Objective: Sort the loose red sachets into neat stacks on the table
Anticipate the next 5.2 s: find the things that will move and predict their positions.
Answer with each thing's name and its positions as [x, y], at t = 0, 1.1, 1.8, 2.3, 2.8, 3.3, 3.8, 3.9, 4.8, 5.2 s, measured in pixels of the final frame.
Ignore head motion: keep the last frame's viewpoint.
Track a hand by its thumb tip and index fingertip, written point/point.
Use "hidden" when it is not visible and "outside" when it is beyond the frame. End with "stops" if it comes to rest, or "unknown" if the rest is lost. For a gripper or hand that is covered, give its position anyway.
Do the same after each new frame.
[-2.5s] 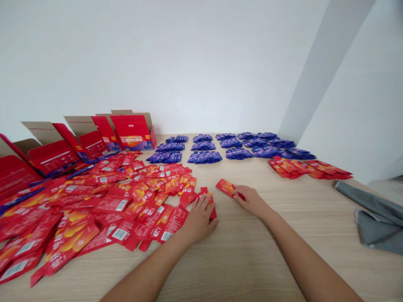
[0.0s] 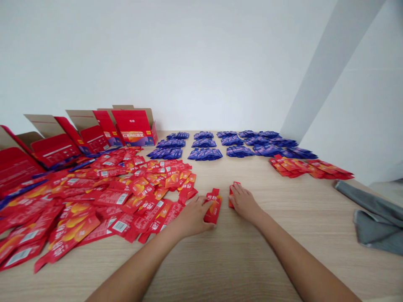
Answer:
red sachet: [234, 193] [253, 194] stops
red sachet: [213, 207] [231, 194] stops
red sachet: hidden hidden [214, 208] [215, 192] [217, 192] [206, 197] [213, 198] [215, 196] [239, 188] [243, 192]
red sachet: hidden hidden [200, 196] [209, 207] [209, 207] [209, 207] [209, 207] [209, 207] [213, 204] [216, 207]
left hand: [214, 227]/[214, 203] [194, 202]/[201, 191] [211, 219]/[213, 196] [194, 198]/[202, 194] [209, 190]/[212, 200] [208, 191]/[208, 193] [222, 211]/[217, 214] [223, 216]/[218, 210] [217, 212]/[215, 201] [221, 218]/[221, 203]
right hand: [231, 195]/[229, 186] [223, 199]/[222, 192] [226, 208]/[213, 199] [229, 192]/[222, 189] [229, 197]/[217, 189] [216, 200]/[212, 194] [217, 195]/[219, 203] [222, 191]/[224, 200] [229, 190]/[230, 198] [216, 200]/[215, 208]

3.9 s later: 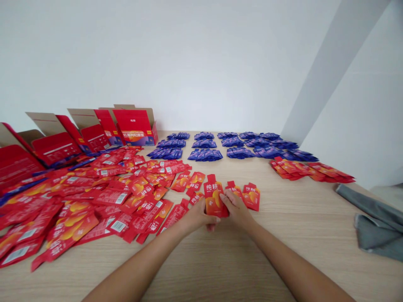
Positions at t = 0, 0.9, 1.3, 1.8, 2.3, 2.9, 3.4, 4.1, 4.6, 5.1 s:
red sachet: [215, 197] [239, 191] [244, 193] stops
red sachet: [196, 199] [212, 206] [216, 209] [212, 197] [216, 194] [258, 187] [254, 190] [262, 191] stops
red sachet: [174, 216] [174, 216] [174, 216] [174, 216] [174, 216] [176, 223] [201, 203] [214, 191] [220, 193] [252, 187]
left hand: [222, 218]/[218, 212] [216, 214]/[215, 203] [220, 220]/[220, 205] [217, 204]/[213, 205] [216, 204]/[214, 203] [185, 221]/[183, 207] [200, 208]/[201, 208] [219, 204]/[213, 203] [221, 208]/[214, 218] [200, 192]/[197, 180]
right hand: [221, 193]/[223, 202] [228, 191]/[230, 200] [216, 201]/[214, 210] [214, 209]/[210, 201] [220, 195]/[222, 202] [263, 184]/[264, 197] [253, 182]/[253, 186] [212, 202]/[215, 211] [223, 191]/[228, 201] [259, 182]/[258, 189]

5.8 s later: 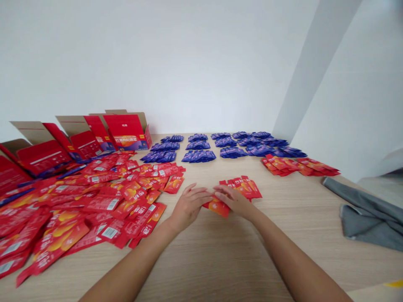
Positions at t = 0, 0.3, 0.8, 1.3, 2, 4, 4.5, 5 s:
red sachet: [217, 206] [211, 198] [211, 195] [222, 193] [236, 191] hidden hidden hidden
red sachet: [174, 185] [174, 185] [174, 185] [175, 181] [188, 188] hidden hidden hidden
stack of red sachets: hidden hidden hidden hidden hidden [234, 191] [236, 192] [225, 188]
left hand: [199, 201]/[211, 200] [200, 193]/[196, 182] [218, 209]/[214, 213] [187, 193]/[184, 183] [182, 196]/[186, 194] [229, 187]/[230, 187] [236, 186]/[235, 185] [231, 193]/[227, 186]
right hand: [216, 194]/[214, 193] [209, 201]/[215, 207] [212, 193]/[221, 208] unknown

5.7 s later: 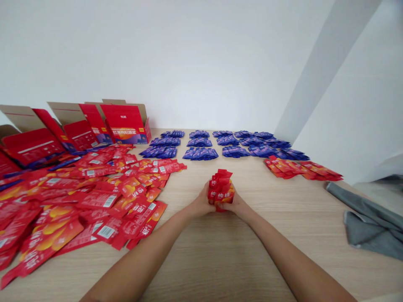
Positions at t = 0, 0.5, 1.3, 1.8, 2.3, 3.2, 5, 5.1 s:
stack of red sachets: [220, 190] [223, 191] [224, 192] [225, 192] [225, 192] [217, 196] [228, 204] [228, 204]
left hand: [222, 212]/[219, 181] [223, 208]/[214, 179] [222, 195]/[214, 177] [226, 198]/[215, 177] [217, 190]/[215, 178] unknown
right hand: [218, 204]/[219, 184] [225, 206]/[221, 183] [222, 208]/[219, 187] [221, 207]/[219, 187] [222, 207]/[219, 187] [211, 206]/[215, 187] [222, 192]/[224, 188] [224, 190]/[224, 188]

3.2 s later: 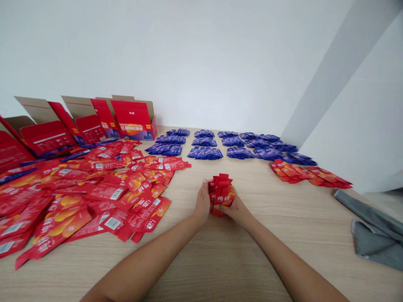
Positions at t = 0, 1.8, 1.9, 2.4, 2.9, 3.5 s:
stack of red sachets: [221, 195] [232, 205] [232, 205] [230, 203] [231, 204] [238, 205]
red sachet: [172, 165] [172, 165] [172, 165] [174, 163] [184, 156] [227, 197]
right hand: [215, 206]/[219, 187] [227, 191]/[229, 189] [229, 190]/[229, 189] [232, 187]/[228, 187] [233, 186]/[229, 187] [239, 184]/[232, 177]

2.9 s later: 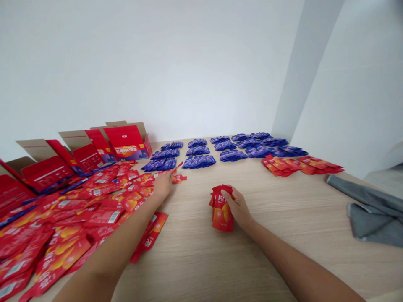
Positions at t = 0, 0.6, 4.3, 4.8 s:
stack of red sachets: [222, 208] [230, 208] [247, 176] [246, 172]
red sachet: [176, 169] [215, 202] hidden hidden
left hand: [172, 176]/[176, 172] [215, 199]/[219, 194] [258, 189]/[246, 171] [251, 184]/[242, 167]
right hand: [222, 190]/[220, 191] [226, 187]/[222, 181] unknown

